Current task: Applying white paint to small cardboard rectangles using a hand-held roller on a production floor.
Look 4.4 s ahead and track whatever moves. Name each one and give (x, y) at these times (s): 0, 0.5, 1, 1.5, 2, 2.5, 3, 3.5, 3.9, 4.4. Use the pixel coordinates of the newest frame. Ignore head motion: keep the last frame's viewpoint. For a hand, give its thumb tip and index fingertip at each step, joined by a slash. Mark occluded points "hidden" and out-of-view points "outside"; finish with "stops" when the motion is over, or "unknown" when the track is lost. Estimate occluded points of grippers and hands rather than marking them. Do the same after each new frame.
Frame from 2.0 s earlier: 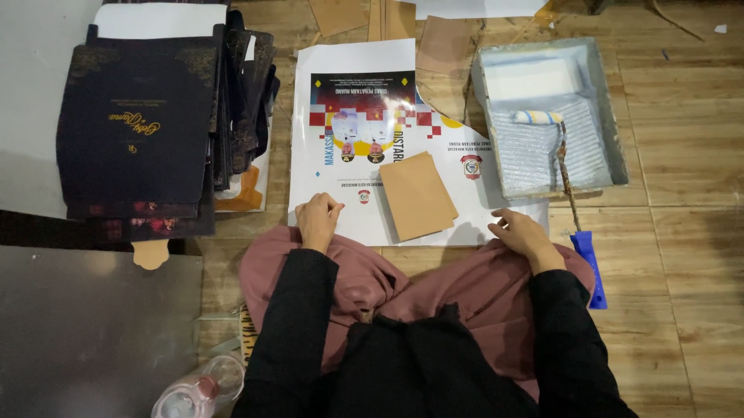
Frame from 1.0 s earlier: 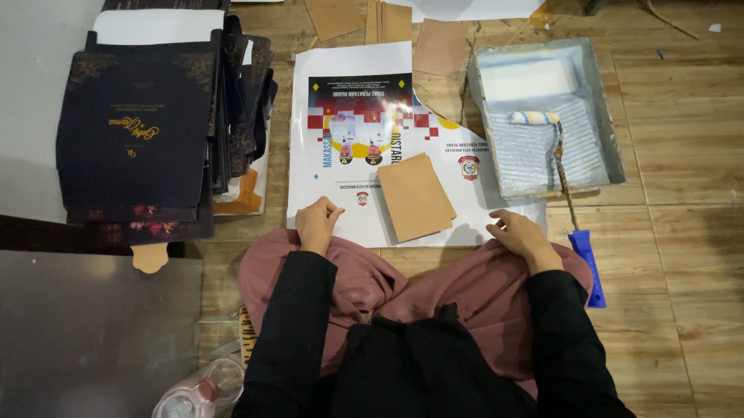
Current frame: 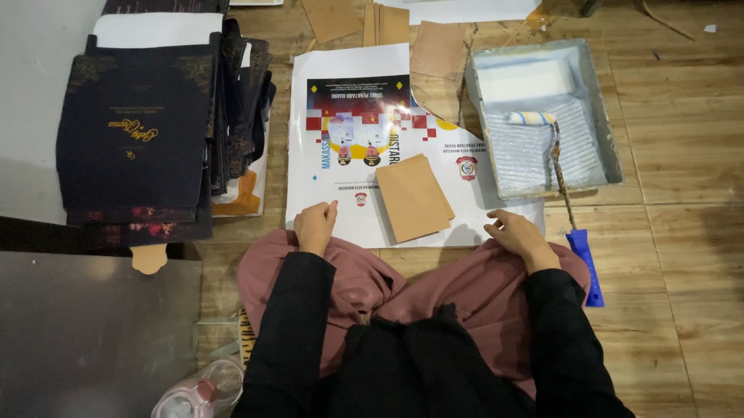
left hand: (334, 203)/(328, 222) (332, 210)/(335, 212) (339, 216)/(333, 219) (330, 210)/(335, 214) (336, 210)/(334, 216) (339, 218)/(337, 219) (340, 217)/(337, 219) (337, 214)/(339, 217) (344, 215)/(337, 222) (338, 221)/(334, 223)

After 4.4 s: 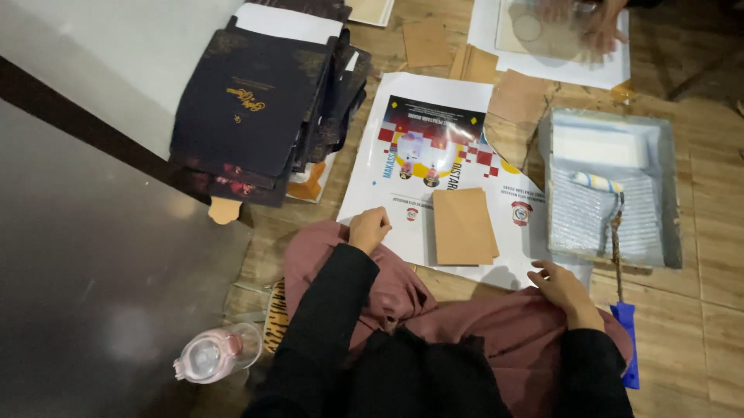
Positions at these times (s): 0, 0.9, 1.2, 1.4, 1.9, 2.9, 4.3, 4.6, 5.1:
paint roller with blue handle: (616, 259) (616, 259) (621, 251) (622, 252) (637, 222) (616, 220) (526, 296) (508, 263) (525, 308)
left hand: (389, 227)/(385, 228) (415, 192)/(420, 214) (442, 272)/(428, 251) (443, 281)/(432, 274) (441, 275)/(436, 272) (441, 279)/(434, 272) (443, 267)/(448, 277) stops
right hand: (530, 274)/(536, 267) (607, 256)/(627, 242) (610, 286)/(638, 266) (622, 289)/(634, 265) (642, 245)/(638, 221) (621, 233)/(613, 213) (562, 345)/(539, 301) (524, 299)/(510, 267) (558, 360)/(535, 314)

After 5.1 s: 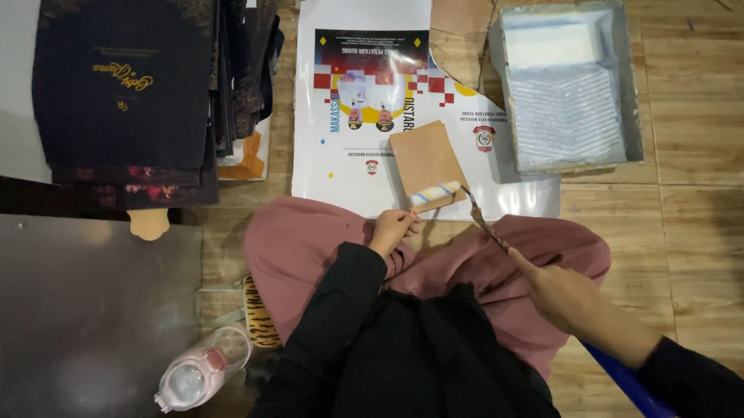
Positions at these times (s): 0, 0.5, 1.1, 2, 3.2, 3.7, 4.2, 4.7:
paint roller with blue handle: (502, 244) (476, 202) (471, 194) (524, 240) (499, 192) (512, 221) (520, 241) (524, 244)
left hand: (412, 217)/(417, 222) (377, 204)/(381, 196) (346, 196)/(348, 191) (383, 203)/(388, 197) (411, 218)/(405, 211) (411, 209)/(405, 207) (399, 213)/(395, 198) (393, 207)/(389, 195)
right hand: (540, 288)/(513, 248) (500, 240)/(479, 208) (492, 227)/(473, 195) (561, 277)/(526, 240) (523, 220)/(503, 193) (543, 259)/(517, 221) (553, 278)/(528, 244) (555, 274)/(523, 243)

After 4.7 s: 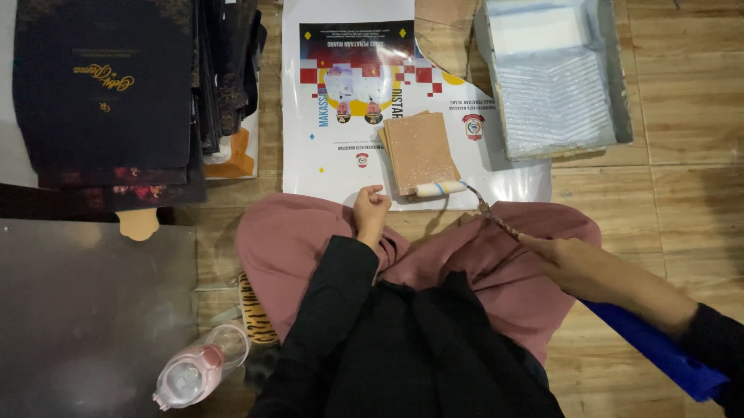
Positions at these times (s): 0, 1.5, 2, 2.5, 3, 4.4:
paint roller with blue handle: (511, 232) (457, 151) (603, 151) (575, 146) stops
single brown cardboard rectangle: (421, 153) (421, 153) (421, 153) (422, 154) (421, 153) (388, 92)
left hand: (384, 201)/(380, 189) (370, 197)/(363, 185) (391, 204)/(391, 181) (394, 204)/(394, 183) (398, 201)/(395, 180) (371, 148)/(364, 137)
right hand: (544, 260)/(512, 232) (481, 174)/(462, 155) (609, 180)/(616, 136) (566, 171)/(589, 146) (452, 181)/(452, 174) (474, 155)/(460, 154)

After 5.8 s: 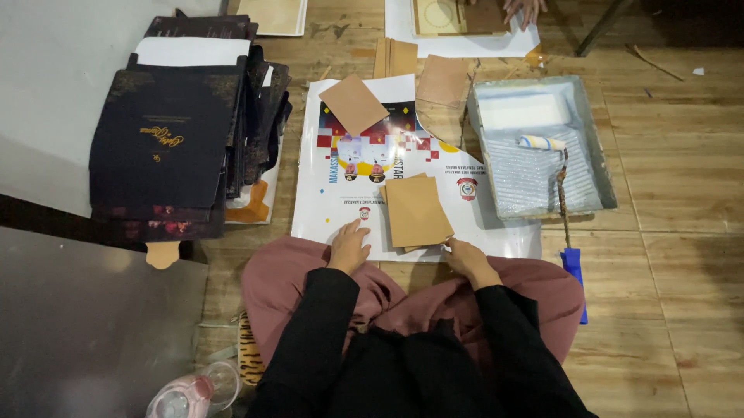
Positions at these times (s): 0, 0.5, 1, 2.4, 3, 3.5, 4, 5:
stack of brown cardboard rectangles: (417, 211) (417, 211) (417, 211) (413, 219) (412, 219) (413, 225) (413, 232) (397, 203)
left hand: (369, 247)/(369, 231) (369, 244)/(368, 229) (369, 244)/(368, 229) (395, 231)/(381, 228) (389, 238)/(378, 213) (384, 247)/(377, 220) (383, 258)/(378, 225) (382, 229)/(356, 209)
right hand: (447, 253)/(448, 245) (446, 253)/(450, 244) (445, 253)/(450, 243) (424, 230)/(431, 230) (426, 239)/(420, 227) (432, 233)/(427, 228) (429, 230)/(423, 215) (430, 217)/(437, 207)

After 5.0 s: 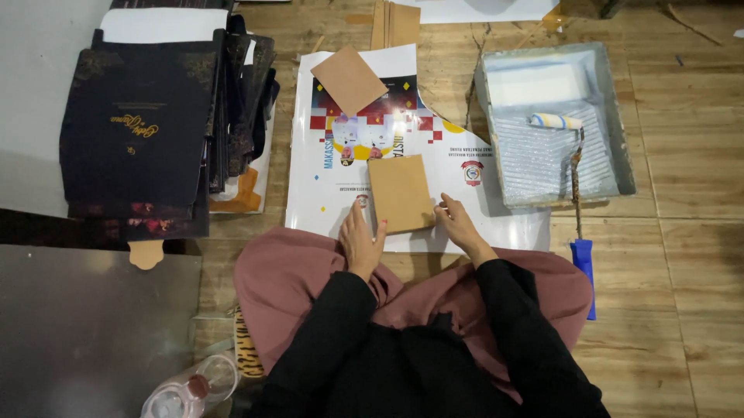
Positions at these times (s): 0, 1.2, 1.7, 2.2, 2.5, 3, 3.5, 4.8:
stack of brown cardboard rectangles: (401, 194) (382, 186) (385, 186) (386, 185) (386, 186) (388, 186) (388, 188) (395, 186)
left hand: (384, 223)/(357, 201) (376, 228)/(356, 208) (377, 229)/(358, 206) (380, 227)/(360, 207) (383, 229)/(364, 209) (386, 234)/(365, 211) (387, 234)/(365, 211) (386, 234)/(378, 221)
right hand: (436, 208)/(443, 196) (421, 229)/(416, 197) (417, 228)/(418, 202) (413, 232)/(421, 204) (414, 236)/(421, 207) (415, 236)/(425, 206) (416, 239)/(425, 208) (587, 236)/(591, 207)

